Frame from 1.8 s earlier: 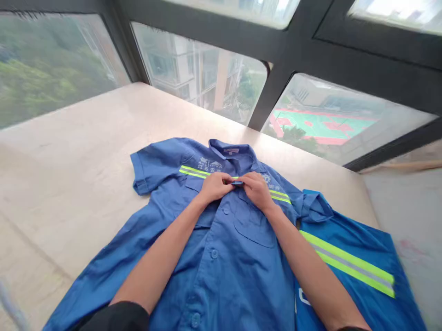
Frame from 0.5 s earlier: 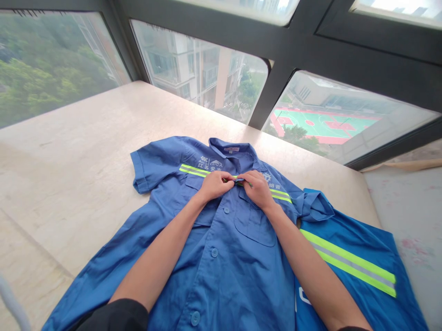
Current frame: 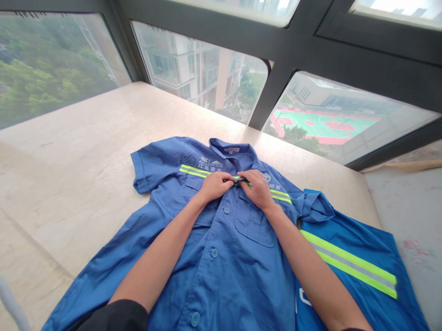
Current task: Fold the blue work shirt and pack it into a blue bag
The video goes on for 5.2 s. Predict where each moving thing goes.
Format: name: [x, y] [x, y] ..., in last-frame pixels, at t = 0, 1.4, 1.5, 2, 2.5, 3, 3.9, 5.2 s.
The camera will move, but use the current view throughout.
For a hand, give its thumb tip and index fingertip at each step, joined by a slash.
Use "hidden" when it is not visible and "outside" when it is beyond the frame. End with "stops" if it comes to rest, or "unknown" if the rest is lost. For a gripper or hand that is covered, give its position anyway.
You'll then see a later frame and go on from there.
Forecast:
left hand: [232, 182]/[236, 182] [234, 182]/[234, 182] [232, 180]/[234, 183] [231, 179]/[233, 182] [233, 181]/[235, 183] [233, 180]/[234, 182] [233, 181]/[234, 182] [230, 176]/[227, 159]
right hand: [242, 181]/[236, 176] [237, 184]/[236, 184] [236, 184]/[235, 183] [236, 184]/[235, 183] [237, 185]/[237, 185] [238, 184]/[237, 185] [238, 185]/[237, 186] [246, 177]/[243, 169]

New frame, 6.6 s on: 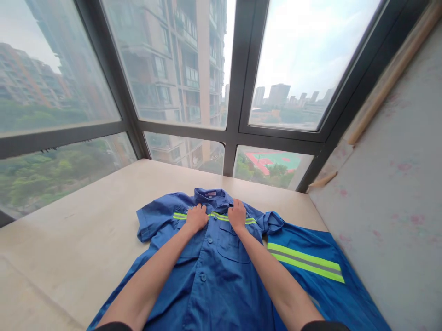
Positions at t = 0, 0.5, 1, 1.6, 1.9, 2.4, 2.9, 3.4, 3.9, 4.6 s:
blue button-up work shirt: [207, 256] [212, 266] [215, 262] [215, 264] [216, 263] [217, 266] [217, 266] [215, 268] [213, 272] [211, 275]
left hand: [204, 214]/[204, 211] [193, 202]/[187, 201] unknown
right hand: [234, 208]/[232, 200] [232, 211]/[231, 205] [225, 198]/[228, 201] [215, 197]/[218, 197] [217, 198]/[216, 198] [217, 199]/[219, 199] [223, 189]/[225, 193] [218, 199]/[220, 194] [213, 213]/[214, 214] [219, 212]/[220, 211]

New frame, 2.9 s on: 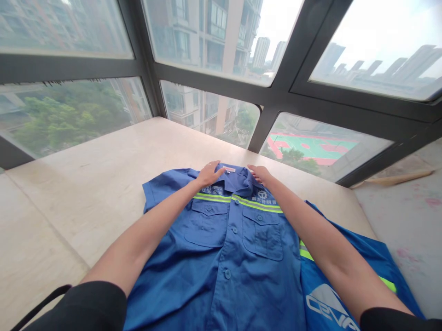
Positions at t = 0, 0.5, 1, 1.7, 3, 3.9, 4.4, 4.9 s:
blue button-up work shirt: [231, 243] [228, 244] [228, 251] [224, 252] [223, 249] [223, 245] [219, 235] [223, 235]
left hand: [223, 170]/[220, 163] [228, 180]/[225, 168] [228, 190]/[229, 191] [233, 191]/[237, 191] [233, 188]/[233, 174] [237, 196]/[240, 185] [237, 195]/[238, 186] [243, 202]/[240, 192]
right hand: [248, 165]/[249, 170] [242, 175]/[243, 170] [236, 190]/[235, 191] [241, 190]/[242, 190] [251, 188]/[248, 175] [251, 186]/[257, 173] [283, 206]/[283, 193] [309, 191]/[303, 186]

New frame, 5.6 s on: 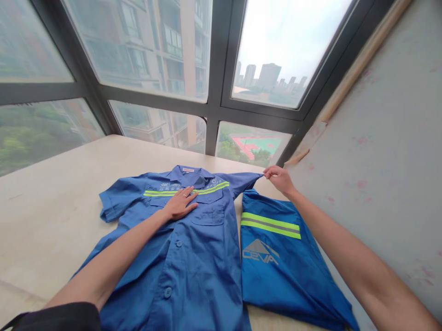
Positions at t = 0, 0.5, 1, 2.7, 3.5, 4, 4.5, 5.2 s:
blue button-up work shirt: [182, 233] [182, 234] [180, 235] [187, 240] [176, 235] [175, 236] [168, 234] [138, 248]
left hand: [197, 204]/[198, 193] [196, 203]/[197, 194] [193, 201]/[194, 190] [101, 176]/[98, 179] [213, 197]/[210, 185] [219, 206]/[213, 191] [209, 203]/[207, 191] [183, 212]/[192, 205]
right hand: [267, 176]/[267, 179] [246, 195]/[253, 186] [262, 182]/[261, 178] [192, 199]/[196, 189] [226, 188]/[227, 176] [242, 187]/[247, 184] [240, 179]/[242, 176] [218, 197]/[220, 198]

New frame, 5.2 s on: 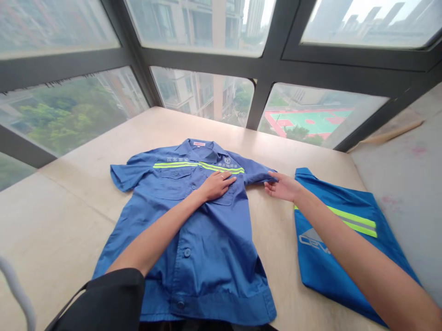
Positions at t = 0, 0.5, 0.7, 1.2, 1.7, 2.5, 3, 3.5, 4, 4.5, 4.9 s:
blue button-up work shirt: [191, 210] [189, 203] [191, 199] [190, 199] [189, 202] [191, 206] stops
left hand: [229, 185]/[236, 179] [239, 179]/[239, 180] [237, 178]/[239, 174] [245, 181]/[240, 168] [248, 183]/[239, 168] [247, 171]/[237, 161] [244, 170]/[237, 158] [245, 168]/[237, 158] [250, 161]/[243, 154] [245, 157]/[240, 149] [244, 159]/[239, 151]
right hand: [267, 174]/[268, 176] [257, 164]/[257, 164] [256, 163]/[258, 162] [271, 164]/[271, 166] [264, 173]/[268, 179] [263, 166]/[270, 173] [267, 151]/[263, 162] [275, 158]/[276, 158] [265, 166]/[267, 166] [259, 176]/[258, 174] [265, 181]/[264, 181]

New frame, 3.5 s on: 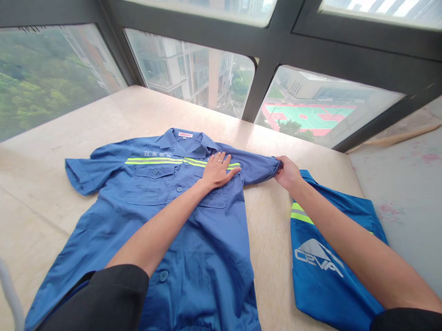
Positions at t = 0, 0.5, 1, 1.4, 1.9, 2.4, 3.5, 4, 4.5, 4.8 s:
blue button-up work shirt: [173, 215] [173, 213] [173, 212] [173, 213] [173, 214] [174, 213] [175, 214] [174, 234] [179, 224] [185, 222]
left hand: [239, 168]/[230, 156] [244, 160]/[237, 151] [240, 155]/[234, 145] [238, 158]/[233, 147] [239, 161]/[234, 150] [238, 160]/[234, 149] [240, 178]/[236, 165] [251, 200]/[248, 184] [253, 200]/[249, 186] [243, 182]/[250, 183]
right hand: [273, 157]/[274, 158] [262, 168]/[264, 167] [254, 179]/[253, 176] [261, 186]/[259, 185] [256, 183]/[249, 179] [256, 173]/[257, 178] [252, 173]/[255, 168] [263, 181]/[269, 180] [272, 189]/[272, 187] [250, 173]/[250, 167]

